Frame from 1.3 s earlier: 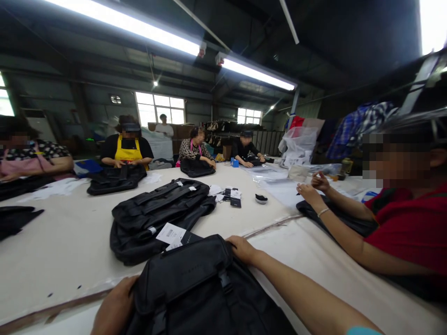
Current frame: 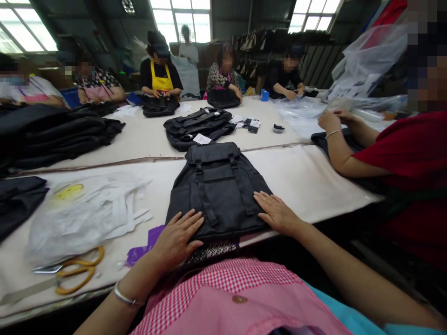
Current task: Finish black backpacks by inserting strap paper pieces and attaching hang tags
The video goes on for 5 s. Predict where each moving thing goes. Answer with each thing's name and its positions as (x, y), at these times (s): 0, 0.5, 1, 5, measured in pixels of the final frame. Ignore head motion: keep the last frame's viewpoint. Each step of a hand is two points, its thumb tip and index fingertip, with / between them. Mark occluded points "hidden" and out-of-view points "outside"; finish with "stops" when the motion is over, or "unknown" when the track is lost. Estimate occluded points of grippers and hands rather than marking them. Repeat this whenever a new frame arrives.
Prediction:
black backpack with buckled flap: (218, 191) (218, 190) (218, 190) (234, 180)
left hand: (201, 240)/(205, 219) (226, 225)/(225, 210) (195, 216)/(194, 206) (212, 136)/(207, 134)
right hand: (259, 213)/(252, 197) (236, 213)/(231, 196) (251, 210)/(247, 196) unknown

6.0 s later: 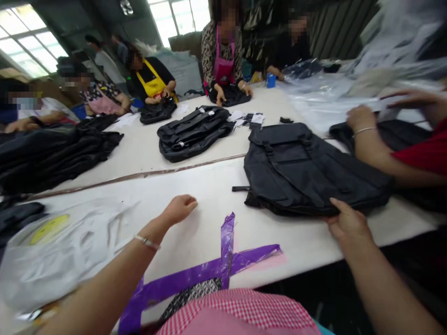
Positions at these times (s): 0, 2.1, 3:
black backpack with buckled flap: (307, 172) (291, 169) (175, 229)
left hand: (198, 204)/(197, 204) (185, 226)/(187, 222) (112, 196)/(139, 191)
right hand: (328, 200)/(338, 193) (335, 179)/(343, 174) (193, 270)/(169, 256)

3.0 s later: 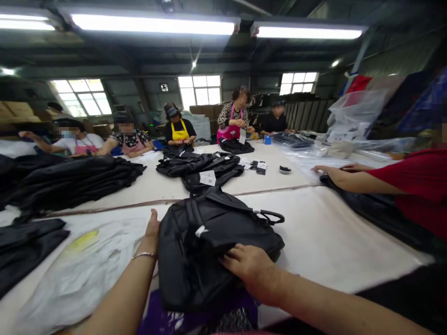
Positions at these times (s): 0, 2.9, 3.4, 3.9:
black backpack with buckled flap: (213, 244) (304, 217) (302, 214) (299, 212)
right hand: (238, 273)/(220, 257) (365, 203)/(364, 201) unknown

